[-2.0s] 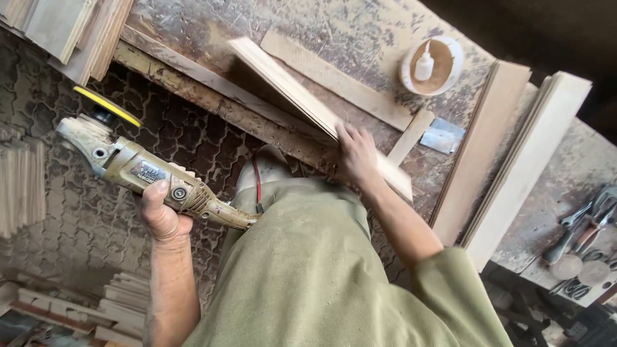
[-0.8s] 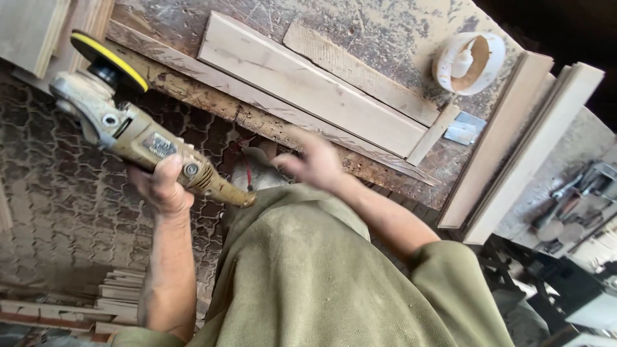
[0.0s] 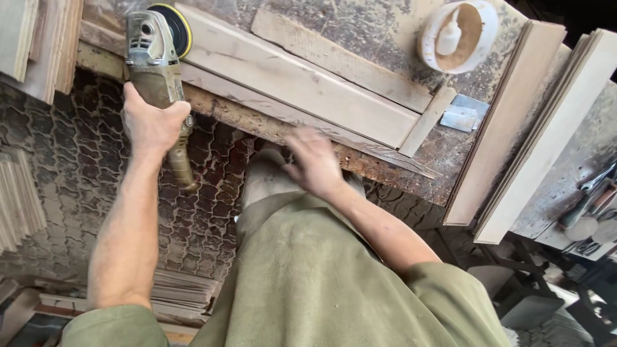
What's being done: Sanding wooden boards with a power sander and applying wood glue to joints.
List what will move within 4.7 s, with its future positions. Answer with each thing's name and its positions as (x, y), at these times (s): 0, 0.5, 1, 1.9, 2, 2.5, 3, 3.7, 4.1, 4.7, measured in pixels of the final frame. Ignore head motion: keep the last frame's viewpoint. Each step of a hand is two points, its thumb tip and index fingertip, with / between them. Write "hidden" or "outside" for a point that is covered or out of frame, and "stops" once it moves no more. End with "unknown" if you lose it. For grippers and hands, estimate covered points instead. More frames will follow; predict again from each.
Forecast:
power sander with yellow disc: (157, 77) (306, 116) (305, 114) (351, 133) (371, 147) (183, 107) (318, 130) (168, 77) (307, 126) (215, 115)
left hand: (182, 106)/(150, 86) (305, 153)/(279, 120) (304, 149)/(284, 119) (340, 162)/(326, 128) (353, 174)/(343, 138) (211, 137)/(166, 112) (311, 162)/(294, 129) (228, 135)/(196, 109) (300, 160)/(283, 133) (227, 145)/(194, 119)
right hand: (283, 161)/(283, 133) (382, 162)/(398, 143) (387, 143)/(418, 132) (417, 124)/(422, 119) (420, 122)/(424, 120) (396, 123)/(417, 133) (398, 118)/(418, 131) (399, 117)/(418, 129) stops

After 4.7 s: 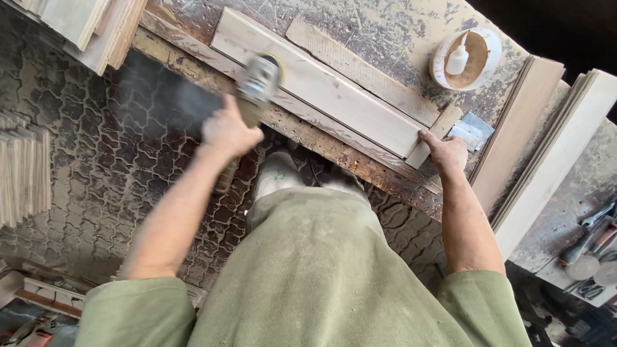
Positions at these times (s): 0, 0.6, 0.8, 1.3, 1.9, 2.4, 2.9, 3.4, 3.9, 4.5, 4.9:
power sander with yellow disc: (252, 101) (329, 141) (366, 167) (178, 87) (89, 197) (55, 197) (55, 209) (57, 175) (166, 218) (119, 207) (82, 187)
pale wooden board: (316, 85) (316, 85) (316, 85) (293, 82) (218, 98) (122, 70) outside outside outside hidden hidden
pale wooden board: (559, 166) (559, 166) (559, 166) (559, 166) (559, 166) (559, 166) (559, 166) (559, 166) (511, 197) (352, 155) (226, 61)
left hand: (257, 130)/(232, 102) (316, 168)/(304, 139) (346, 186)/(343, 159) (198, 110)/(174, 93) (95, 206)/(90, 188) (64, 203)/(58, 193) (64, 217)/(56, 198) (43, 176)/(72, 151) (176, 229)/(177, 214) (141, 215)/(133, 206) (110, 193)/(85, 178)
right hand: (418, 134)/(435, 148) (411, 131)/(428, 146) (408, 131)/(426, 147) (378, 110)/(399, 99) (219, 50)/(238, 43) (211, 47)/(229, 62) outside (335, 138)/(353, 117) (459, 224)/(507, 220) (359, 200)/(387, 172) (267, 109)/(257, 64)

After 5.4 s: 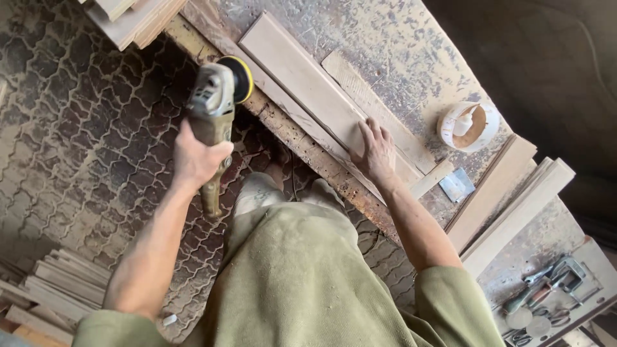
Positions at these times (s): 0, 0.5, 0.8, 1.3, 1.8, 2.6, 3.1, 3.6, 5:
power sander with yellow disc: (210, 120) (270, 81) (333, 150) (379, 177) (294, 115) (200, 110) (255, 41) (227, 90) (227, 90)
pale wooden board: (330, 101) (358, 115) stops
small white glue bottle: (464, 123) (464, 123) (464, 123) (464, 123) (464, 123) (464, 123) (464, 123) hidden (341, 152)
left hand: (231, 148)/(213, 124) (279, 107)/(258, 76) (345, 175)/(328, 147) (373, 198)/(369, 168) (311, 137)/(290, 109) (245, 139)/(264, 86) (271, 65)/(252, 42) (286, 76)/(271, 51) (358, 147)/(349, 147)
right hand: (349, 153)/(360, 122) (391, 203)/(407, 187) (400, 203)/(411, 194) (420, 210)/(433, 206) (408, 193)/(445, 193) (276, 224)/(278, 202) (376, 196)/(384, 182) (473, 127)/(480, 127) (464, 156)/(467, 153)

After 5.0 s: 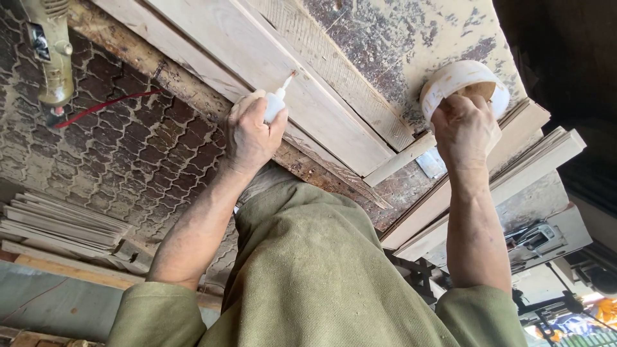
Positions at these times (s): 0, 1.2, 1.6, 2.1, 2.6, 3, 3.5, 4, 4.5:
small white glue bottle: (274, 104) (267, 93) (237, 106) (237, 101) (211, 74) outside outside outside outside
folded light blue sandpaper: (431, 163) (431, 163) (431, 163) (430, 145) (421, 168) (289, 71) (299, 61) (269, 45) (248, 45)
left hand: (282, 109)/(270, 110) (269, 97)/(262, 99) (246, 105)/(239, 99) (254, 108)/(249, 96) (223, 76)/(212, 74) outside outside outside outside
right hand: (439, 111)/(445, 107) (369, 120)/(370, 119) (308, 100)/(306, 83) (412, 156)/(438, 141) (422, 159)/(427, 148) (284, 89)/(284, 70) (292, 75)/(291, 52) (270, 65)/(273, 41) (253, 75)/(245, 45)

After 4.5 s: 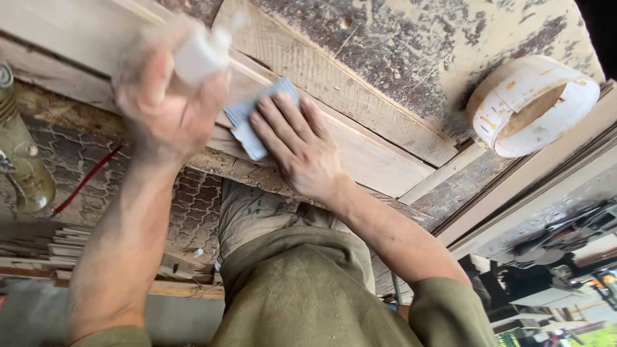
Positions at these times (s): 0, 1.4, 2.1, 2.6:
small white glue bottle: (201, 55) (257, 125) (266, 134) (253, 139)
folded light blue sandpaper: (260, 116) (354, 164) stops
left hand: (216, 61)/(187, 58) (264, 130)/(245, 144) (275, 136)/(255, 148) (265, 139)/(242, 154)
right hand: (272, 141)/(257, 114) (350, 183)/(339, 165) stops

